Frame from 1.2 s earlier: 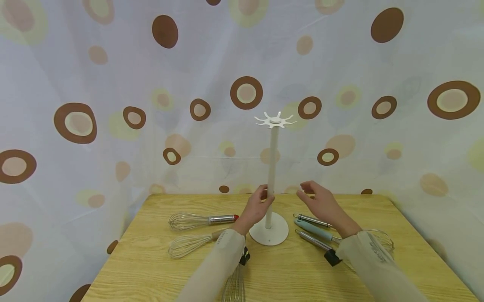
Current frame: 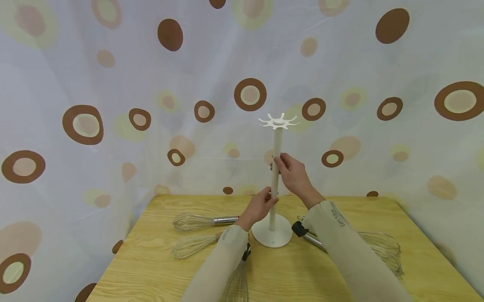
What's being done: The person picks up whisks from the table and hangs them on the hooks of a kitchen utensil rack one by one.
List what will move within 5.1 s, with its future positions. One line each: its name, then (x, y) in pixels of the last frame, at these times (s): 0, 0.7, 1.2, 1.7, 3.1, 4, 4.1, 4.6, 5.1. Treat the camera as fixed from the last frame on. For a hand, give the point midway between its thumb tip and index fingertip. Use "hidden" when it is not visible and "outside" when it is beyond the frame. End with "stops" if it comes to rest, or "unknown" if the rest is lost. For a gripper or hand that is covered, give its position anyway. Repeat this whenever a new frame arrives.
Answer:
white utensil rack: (275, 183) (277, 188) (277, 189) (277, 193) (277, 201) stops
left hand: (282, 195) (284, 202) (284, 204) (284, 207) (283, 217) (270, 175) (268, 164) (266, 139) (270, 141)
right hand: (277, 158) (279, 163) (280, 164) (279, 168) (279, 177) (298, 189) (301, 192) (308, 214) (313, 231)

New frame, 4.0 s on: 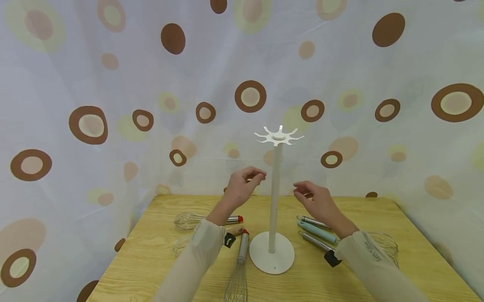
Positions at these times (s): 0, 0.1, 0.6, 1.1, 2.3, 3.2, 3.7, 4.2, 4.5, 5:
small steel whisk: (327, 249) (327, 249) (327, 249) (327, 249) (317, 242) (303, 207) (301, 192) (298, 179) (296, 179) (292, 180)
left hand: (270, 174) (267, 164) (265, 139) (269, 141) stops
right hand: (297, 188) (299, 191) (307, 214) (312, 230) (311, 233) (302, 198) (303, 184) (302, 168) (299, 165) (297, 165)

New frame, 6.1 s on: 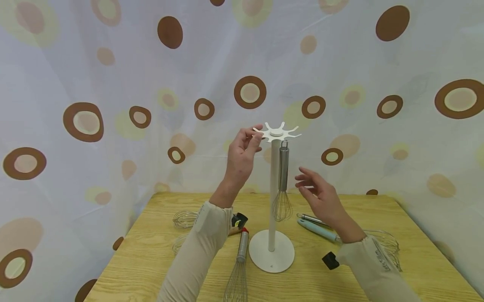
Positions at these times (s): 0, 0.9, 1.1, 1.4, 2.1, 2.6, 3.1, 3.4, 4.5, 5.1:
whisk with light blue handle: (337, 238) (337, 238) (337, 238) (337, 238) (337, 238) (321, 236) (323, 235) (322, 237) (313, 220) (310, 204)
right hand: (302, 177) (307, 196) (308, 200) (308, 206) (313, 218) (316, 223) (316, 225) (317, 227) (303, 205) (305, 188)

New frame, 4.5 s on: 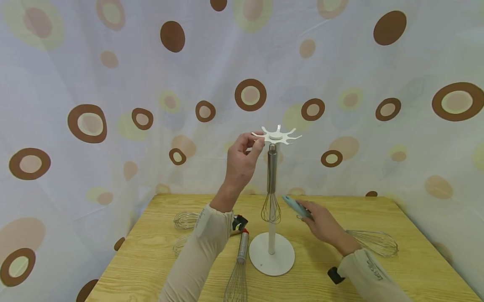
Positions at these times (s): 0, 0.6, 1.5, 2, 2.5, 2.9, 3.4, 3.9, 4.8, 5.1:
whisk with light blue handle: (312, 219) (307, 202) (303, 186) (299, 185) (297, 185) (295, 187) (288, 189) (283, 189) stops
right hand: (302, 206) (304, 189) (303, 168) (300, 167) (297, 166) (294, 168) (295, 173) (304, 179) (312, 204) (316, 210)

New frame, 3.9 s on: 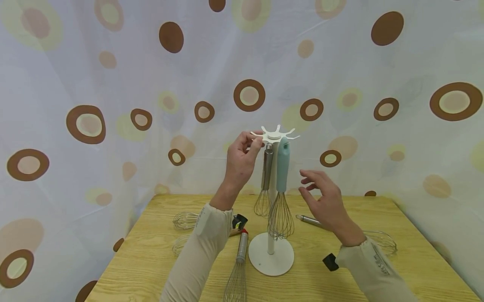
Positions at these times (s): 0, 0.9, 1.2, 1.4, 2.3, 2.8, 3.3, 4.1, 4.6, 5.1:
large steel whisk: (325, 225) (325, 225) (325, 225) (325, 225) (335, 228) (335, 231) (336, 232) (330, 219) (317, 198) (312, 190)
right hand: (303, 179) (311, 204) (315, 210) (316, 211) (316, 216) (315, 221) (314, 223) (311, 205) (308, 181) (309, 171)

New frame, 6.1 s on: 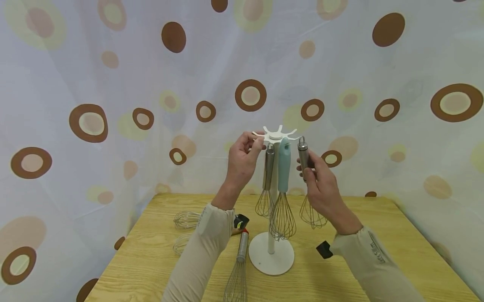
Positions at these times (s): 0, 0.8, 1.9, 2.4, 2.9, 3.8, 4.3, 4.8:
large steel whisk: (308, 181) (302, 182) (293, 187) stops
left hand: (267, 142) (267, 142) (267, 142) (268, 146) (259, 174) (252, 231) (251, 235) (252, 236)
right hand: (307, 159) (301, 159) (305, 158) (302, 141) stops

